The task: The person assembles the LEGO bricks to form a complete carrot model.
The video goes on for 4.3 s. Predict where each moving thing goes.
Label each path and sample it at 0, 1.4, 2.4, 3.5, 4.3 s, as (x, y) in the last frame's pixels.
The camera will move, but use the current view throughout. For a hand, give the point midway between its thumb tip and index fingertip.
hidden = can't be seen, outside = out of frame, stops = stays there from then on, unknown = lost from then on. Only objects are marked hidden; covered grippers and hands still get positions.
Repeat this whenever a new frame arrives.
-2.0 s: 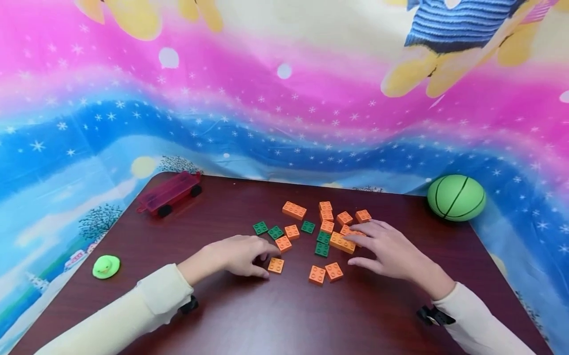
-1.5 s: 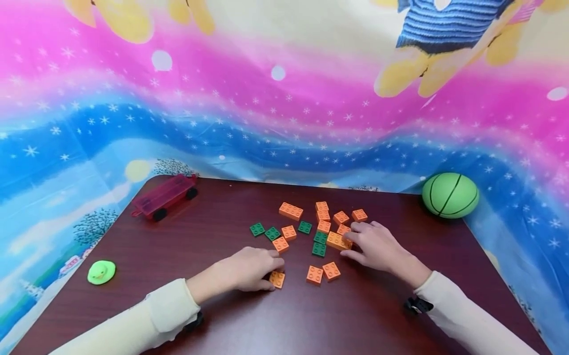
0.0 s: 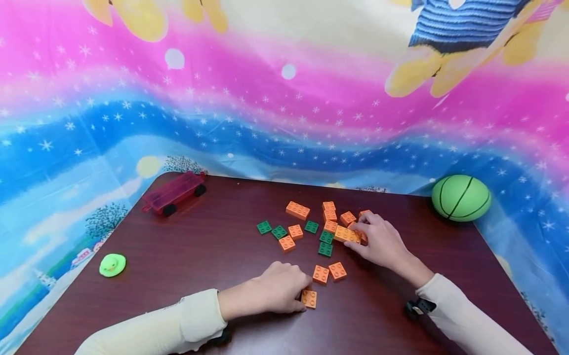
light orange long brick: (348, 236) (323, 275) (312, 296) stops
left hand: (299, 303) (310, 278) (299, 299) stops
right hand: (343, 238) (316, 278) (308, 300) stops

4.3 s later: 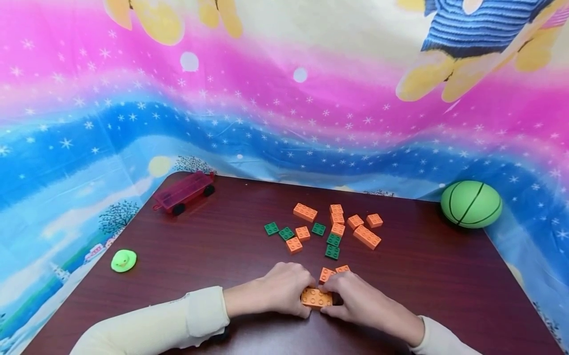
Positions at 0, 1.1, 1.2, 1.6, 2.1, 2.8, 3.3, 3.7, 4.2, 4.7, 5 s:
light orange long brick: (317, 298) (319, 278) (318, 274) (318, 271) (319, 271) (319, 274) stops
orange long brick: (305, 212) (305, 212) (305, 212) (305, 212) (305, 212) (309, 214) (307, 214) (303, 209) (302, 236) (298, 260) (301, 269)
orange square brick: (327, 275) (324, 262) (324, 259) stops
left hand: (305, 305) (307, 281) (307, 277) (310, 270) (311, 273) (308, 212) (305, 214) (304, 210) (304, 240) (301, 264) (304, 272)
right hand: (315, 304) (316, 280) (316, 276) (314, 272) (318, 275) (317, 275) (319, 277) (319, 279) (313, 280) stops

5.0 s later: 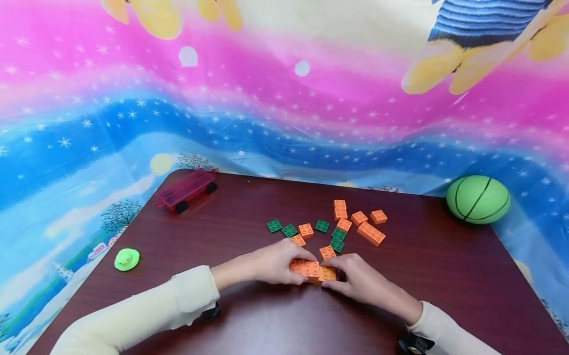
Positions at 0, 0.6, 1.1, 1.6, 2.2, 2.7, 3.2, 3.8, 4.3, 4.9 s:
orange long brick: (372, 234) (372, 234) (372, 234) (372, 234) (372, 234) (372, 234) (370, 232) (370, 232) (368, 233) (346, 254)
right hand: (315, 275) (316, 276) (315, 276) (315, 276) (315, 276) (327, 260) (364, 231) (362, 230) (358, 231) (332, 251)

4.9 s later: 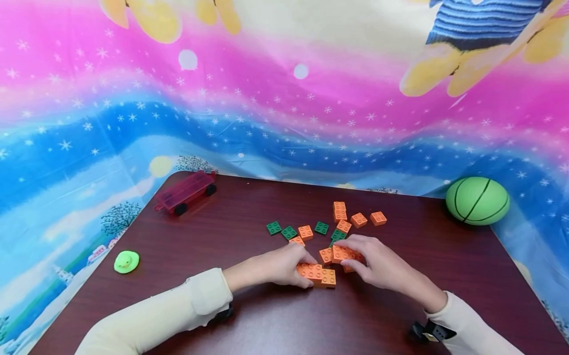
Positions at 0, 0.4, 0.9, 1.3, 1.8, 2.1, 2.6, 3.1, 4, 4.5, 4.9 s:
light orange long brick: (326, 278) (325, 282) (323, 284) (321, 286) hidden hidden hidden (317, 284) stops
orange long brick: (346, 255) (339, 264) (336, 271) stops
orange square brick: (297, 241) (297, 241) (297, 241) (297, 241) (297, 241) (297, 241) (297, 241) (297, 241) (289, 243) (299, 246) (299, 258)
left hand: (312, 277) (311, 278) (312, 279) (312, 279) (312, 279) (312, 280) (313, 280) (303, 237) (292, 247) (301, 249) (302, 261)
right hand: (332, 252) (325, 264) (322, 271) (321, 273) (322, 278) stops

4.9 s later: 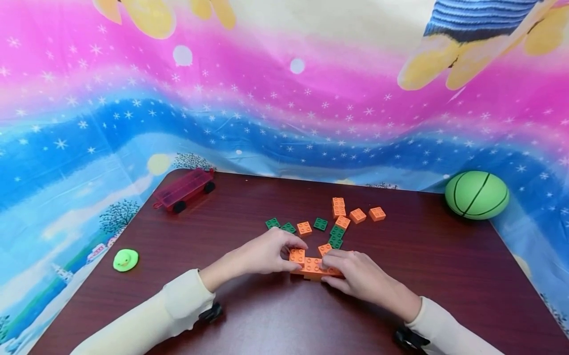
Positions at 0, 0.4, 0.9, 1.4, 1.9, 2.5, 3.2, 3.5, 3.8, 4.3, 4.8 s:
orange square brick: (349, 254) (349, 254) (349, 254) (349, 254) (349, 254) (349, 254) (349, 254) (349, 254) (350, 257) (349, 240) (327, 251)
left hand: (300, 258) (301, 261) (302, 257) (300, 257) (300, 258) (301, 258) (315, 261) (317, 267) (317, 267) (317, 267) (303, 265)
right hand: (319, 277) (319, 277) (319, 277) (319, 278) (319, 278) (320, 279) (330, 249) (344, 260) (344, 262) (343, 249) (322, 266)

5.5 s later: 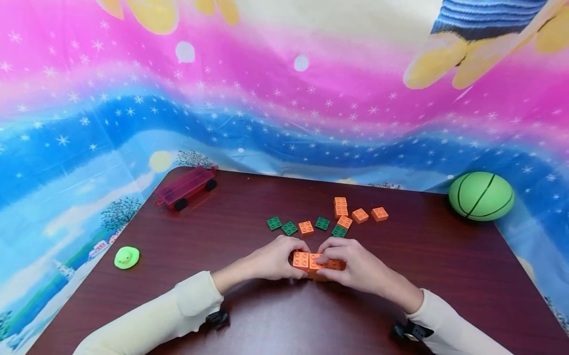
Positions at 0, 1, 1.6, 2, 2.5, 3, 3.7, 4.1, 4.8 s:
orange square brick: (317, 261) (341, 252) (344, 260) stops
left hand: (304, 268) (317, 267) (315, 268) (315, 268) (316, 268) (318, 269) (319, 268) (321, 268) (309, 232)
right hand: (313, 271) (336, 261) (341, 270) (342, 270) (344, 271) (342, 273) (340, 269) (340, 270) (337, 266)

